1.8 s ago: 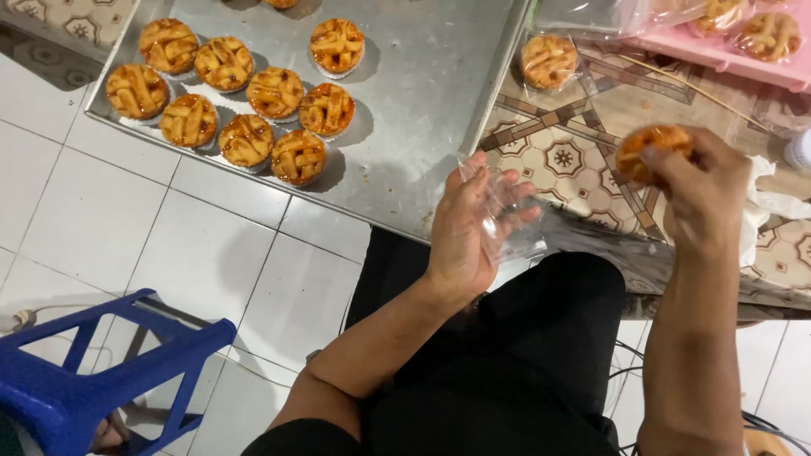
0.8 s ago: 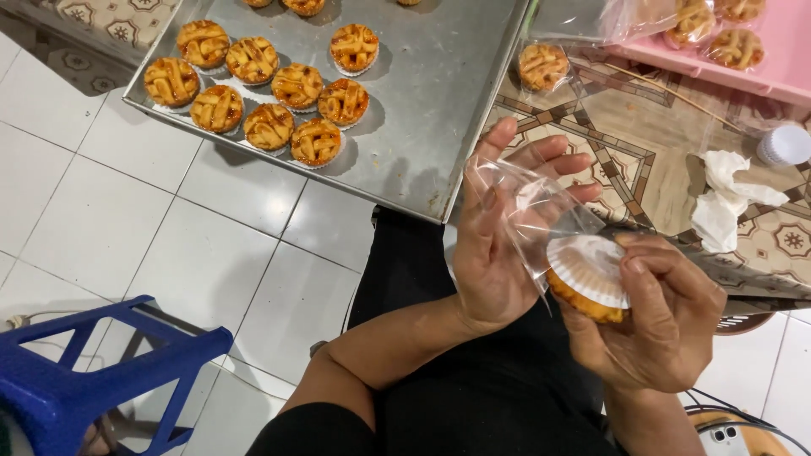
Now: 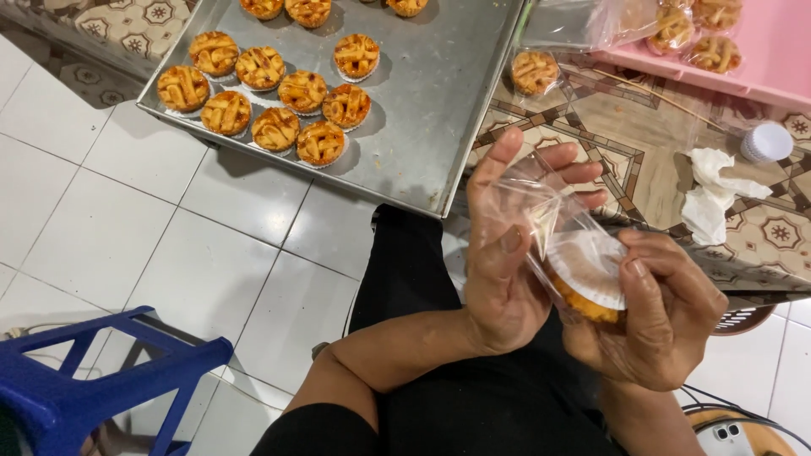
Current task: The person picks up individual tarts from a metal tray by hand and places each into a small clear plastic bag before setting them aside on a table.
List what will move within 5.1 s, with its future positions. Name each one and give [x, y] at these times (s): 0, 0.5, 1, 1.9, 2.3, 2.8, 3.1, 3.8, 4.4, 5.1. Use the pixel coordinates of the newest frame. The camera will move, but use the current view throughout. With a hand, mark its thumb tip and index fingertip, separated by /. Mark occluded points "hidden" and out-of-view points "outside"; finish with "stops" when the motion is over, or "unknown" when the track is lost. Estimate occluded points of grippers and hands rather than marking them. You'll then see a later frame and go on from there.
lattice tart in white paper cup: [589, 277] [612, 252] [641, 242] [622, 365] [628, 367] [567, 266] [563, 250] [582, 308] [580, 318] [580, 319]
small clear plastic bag: [547, 232] [591, 210] [629, 212] [571, 359] [583, 361] [545, 266] [542, 252] [564, 328] [567, 330] [573, 332]
left hand: [523, 232]/[517, 137] [583, 267]/[538, 146] [594, 223]/[622, 134] [577, 367]/[606, 334] [573, 384]/[610, 322] [539, 288]/[545, 249] [541, 268]/[541, 231] [571, 286]/[576, 286] [574, 300]/[575, 291] [572, 296]/[573, 297]
right hand: [563, 294]/[630, 266] [601, 263]/[663, 230] [647, 272]/[680, 208] [629, 412]/[681, 347] [645, 401]/[695, 340] [596, 290]/[604, 245] [612, 285]/[597, 231] [601, 304]/[584, 281] [613, 307]/[603, 293] [604, 314]/[604, 318]

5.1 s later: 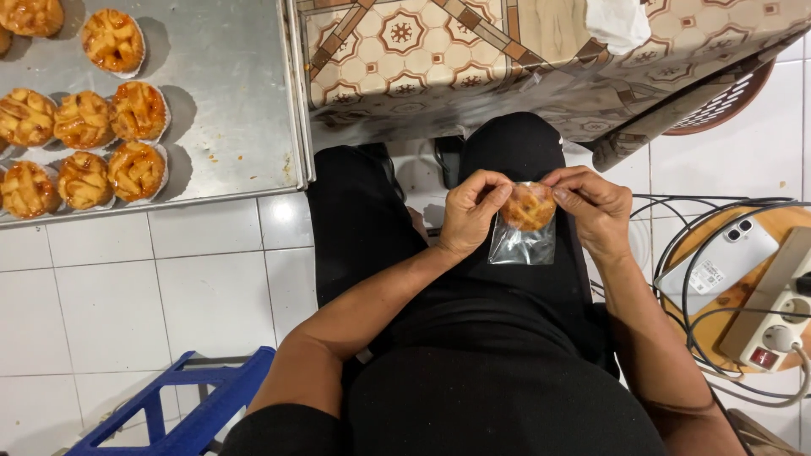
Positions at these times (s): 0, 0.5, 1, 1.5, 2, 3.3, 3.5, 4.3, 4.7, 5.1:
lattice tart in white paper cup: [527, 206] [522, 229] [529, 229] [503, 196] [500, 211] [520, 227] [518, 228] [511, 222] stops
small clear plastic bag: [525, 224] [521, 227] [532, 222] [507, 186] [509, 208] [535, 223] [533, 227] [522, 217] stops
crumpled white tissue: [617, 22] [617, 22] [617, 22] [617, 22] [622, 43] [614, 163] [610, 178] [591, 184] [566, 160] [578, 203]
left hand: [508, 187]/[510, 187] [507, 185]/[512, 192] [526, 213]/[508, 184] [516, 208]/[510, 177] [515, 206]/[501, 198] [534, 236]/[531, 212] [537, 241]/[529, 215] [526, 217]/[513, 206] stops
right hand: [551, 190]/[552, 193] [549, 192]/[545, 196] [561, 188]/[558, 194] [658, 40]/[653, 45] [647, 100]/[658, 96] [626, 179]/[608, 143] [659, 177]/[608, 171] [586, 188]/[582, 168] [561, 167]/[561, 152] [573, 211]/[567, 200]

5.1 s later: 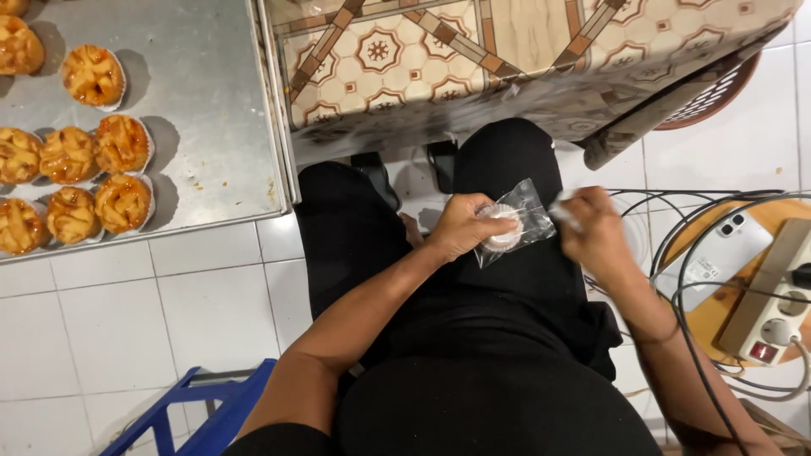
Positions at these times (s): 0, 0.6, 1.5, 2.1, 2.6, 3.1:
lattice tart in white paper cup: [499, 227] [506, 225] [482, 194] [471, 111] outside outside
small clear plastic bag: [512, 222] [533, 225] [501, 174] [475, 99] outside outside
crumpled white tissue: [565, 213] [621, 167] [623, 38] hidden hidden hidden
left hand: [517, 225]/[504, 214] [520, 220]/[526, 224] [495, 198]/[472, 176] [459, 100]/[441, 96] outside outside
right hand: [563, 218]/[557, 207] [613, 172]/[620, 158] [631, 50]/[639, 32] [493, 104]/[485, 59] outside [452, 51]/outside

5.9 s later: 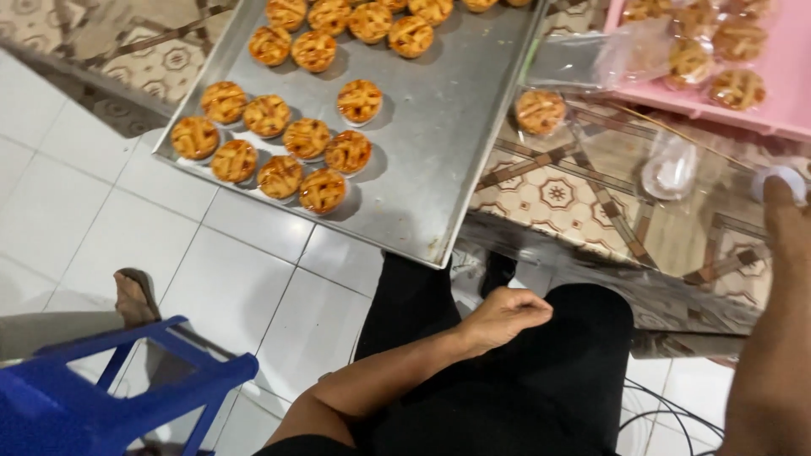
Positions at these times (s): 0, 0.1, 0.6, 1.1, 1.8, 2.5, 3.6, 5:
pack of clear plastic bags: [593, 60] [593, 60] [593, 60] [593, 60] [590, 56] [589, 80] [538, 188] [577, 307]
left hand: [551, 315]/[554, 312] [551, 316]/[555, 314] [543, 339]/[545, 333] [505, 334]/[506, 338] [517, 321]/[523, 322] [555, 222]/[565, 228] [562, 228]/[538, 207] [551, 306]/[556, 291]
right hand: [782, 178]/[793, 189] [777, 178]/[793, 172] [598, 173]/[610, 159] [610, 104]/[639, 63] [642, 38]/[646, 35] [639, 77]/[633, 73] [553, 231]/[534, 215] [614, 272]/[623, 254]

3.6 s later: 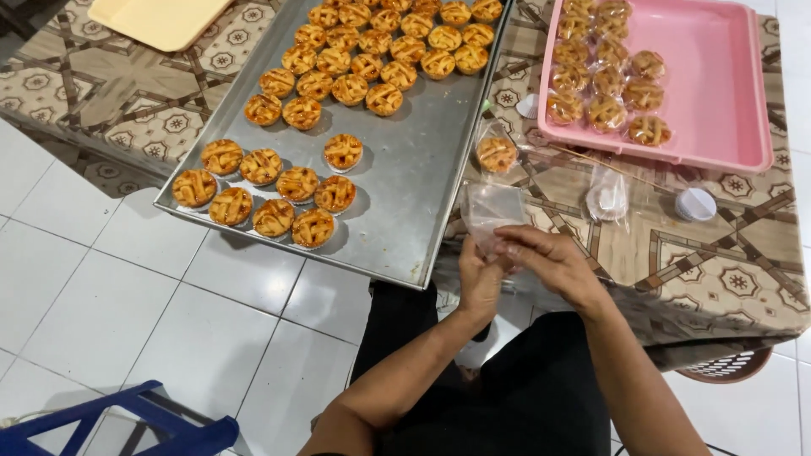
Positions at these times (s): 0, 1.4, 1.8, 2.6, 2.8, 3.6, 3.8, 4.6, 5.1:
pack of clear plastic bags: [495, 215] [541, 316] [505, 309] [480, 318] [480, 320] [501, 328] [513, 329] [564, 200] [559, 196]
small clear plastic bag: hidden hidden hidden hidden [560, 235] [674, 272] [737, 328] [599, 232] [583, 226]
left hand: [520, 248]/[498, 232] [517, 316]/[521, 302] [502, 320]/[485, 315] [478, 316]/[476, 321] [475, 317]/[473, 323] [495, 324]/[473, 343] [507, 322]/[485, 342] [548, 204]/[545, 209] [532, 200]/[512, 196]
right hand: [509, 247]/[493, 236] [565, 280]/[571, 264] [533, 227]/[531, 205] [537, 231]/[534, 224] [547, 221]/[546, 216] [716, 272]/[715, 269] [773, 320]/[746, 292] [602, 208]/[603, 210] [582, 202]/[585, 205]

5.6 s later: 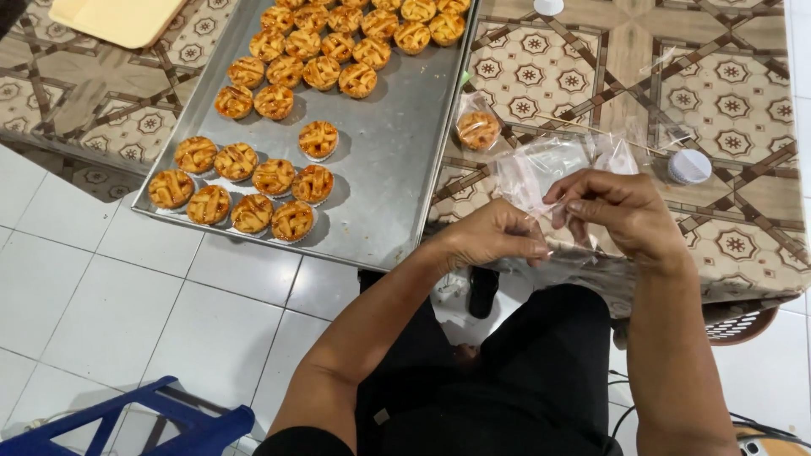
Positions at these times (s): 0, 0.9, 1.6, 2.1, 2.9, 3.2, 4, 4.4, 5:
small clear plastic bag: [558, 234] [537, 239] [513, 240] [485, 235] [445, 207] [416, 221] [399, 236] [366, 240] [345, 239]
left hand: [546, 251]/[547, 255] [529, 231]/[531, 224] [506, 219]/[507, 239] [485, 208]/[487, 219] [454, 193]/[452, 208] [417, 195]/[405, 163] [389, 204]/[380, 192] [347, 210]/[340, 198] [323, 210]/[321, 193]
right hand: [571, 207]/[560, 210] [559, 235]/[556, 224] [555, 236]/[528, 213] [504, 235]/[493, 209] [464, 229]/[456, 194] [426, 249]/[424, 214] [419, 251]/[418, 237] [389, 251]/[384, 246] [356, 286]/[339, 232]

